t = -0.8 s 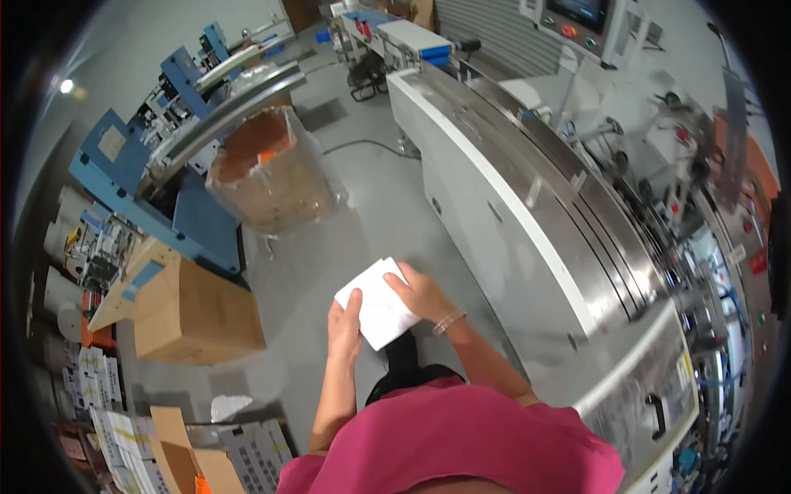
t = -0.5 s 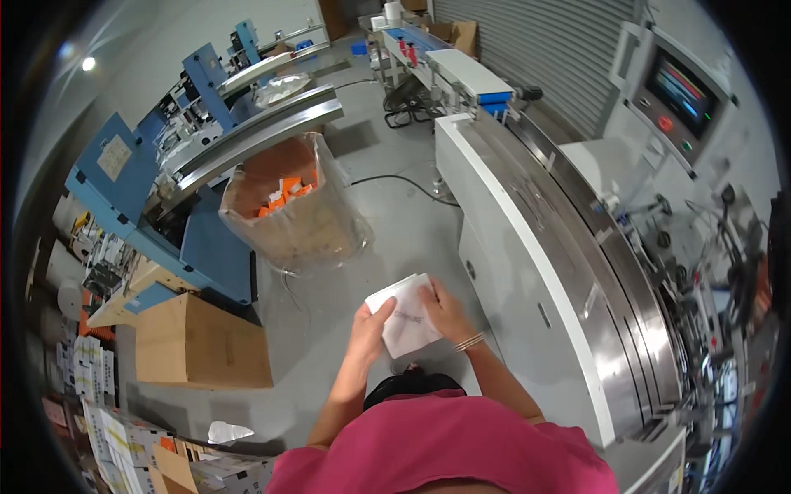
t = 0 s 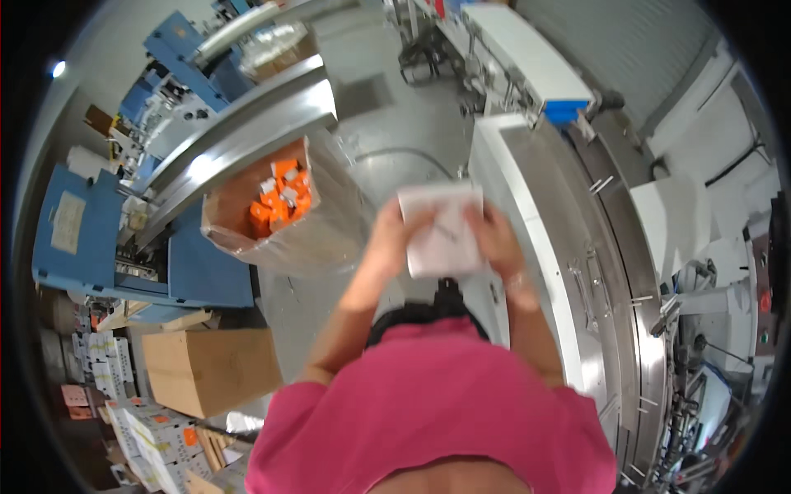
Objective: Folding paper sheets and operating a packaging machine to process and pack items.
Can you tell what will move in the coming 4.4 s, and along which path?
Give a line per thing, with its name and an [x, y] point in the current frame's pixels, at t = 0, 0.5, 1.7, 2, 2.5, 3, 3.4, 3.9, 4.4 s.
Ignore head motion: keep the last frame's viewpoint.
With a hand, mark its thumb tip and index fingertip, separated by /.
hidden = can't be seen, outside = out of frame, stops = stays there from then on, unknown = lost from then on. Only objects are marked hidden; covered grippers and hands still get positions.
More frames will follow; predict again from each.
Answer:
stack of white printed paper napkins: [441, 230] [393, 58] outside outside outside outside outside outside outside
left hand: [431, 212]/[430, 203] [383, 61]/[381, 52] outside outside outside outside outside outside outside
right hand: [468, 210]/[460, 204] [407, 55]/[410, 47] outside outside outside outside outside outside outside

